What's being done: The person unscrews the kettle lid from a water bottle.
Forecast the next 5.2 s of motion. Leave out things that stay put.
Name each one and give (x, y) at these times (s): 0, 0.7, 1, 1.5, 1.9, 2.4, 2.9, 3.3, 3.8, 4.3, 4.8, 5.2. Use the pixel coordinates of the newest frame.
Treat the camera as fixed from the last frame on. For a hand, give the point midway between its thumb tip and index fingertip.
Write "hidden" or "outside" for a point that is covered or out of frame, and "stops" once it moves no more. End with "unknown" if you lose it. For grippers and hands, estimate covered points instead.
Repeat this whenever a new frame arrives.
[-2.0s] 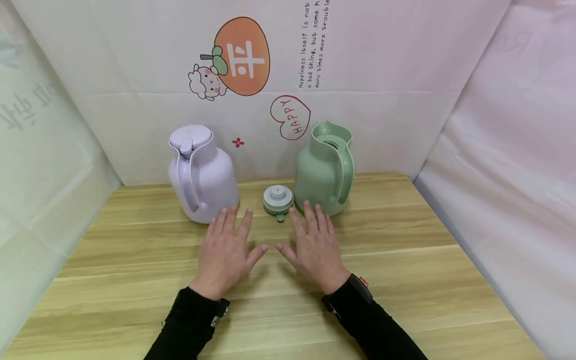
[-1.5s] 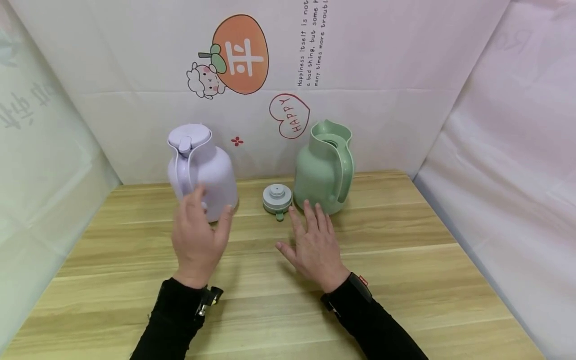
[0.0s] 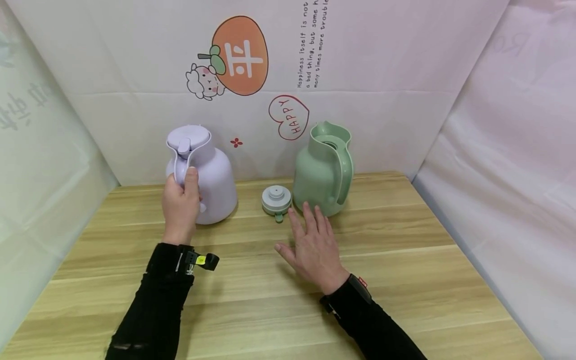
lavender kettle: (203, 181) (205, 185) (209, 189) (214, 195) (220, 198) (223, 202) (226, 204) (229, 206) (234, 208) (238, 212) (242, 214) (244, 217)
lavender kettle lid: (188, 138) (192, 142) (195, 146) (202, 150) (209, 154) (214, 157) (219, 159) (224, 161) (229, 164) (234, 166) (239, 170) (242, 172)
left hand: (198, 175) (200, 180) (204, 184) (210, 192) (216, 195) (222, 200) (225, 206) (229, 207) (235, 212) (241, 217) (245, 221) (247, 225)

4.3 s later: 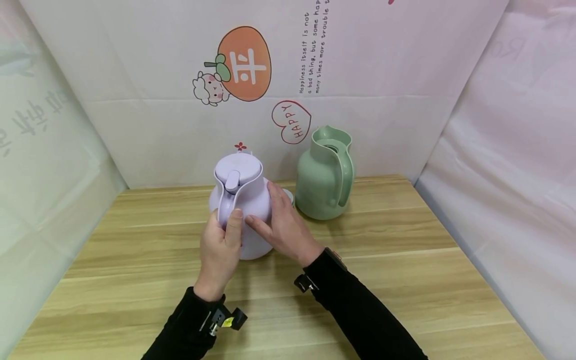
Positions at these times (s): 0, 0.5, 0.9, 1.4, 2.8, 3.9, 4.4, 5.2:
lavender kettle: (242, 212) (246, 214) (248, 217) stops
lavender kettle lid: (239, 168) (243, 171) stops
left hand: (244, 216) (248, 221) (250, 224) stops
right hand: (260, 197) (264, 201) (266, 204) (269, 205) (240, 174) (245, 181) stops

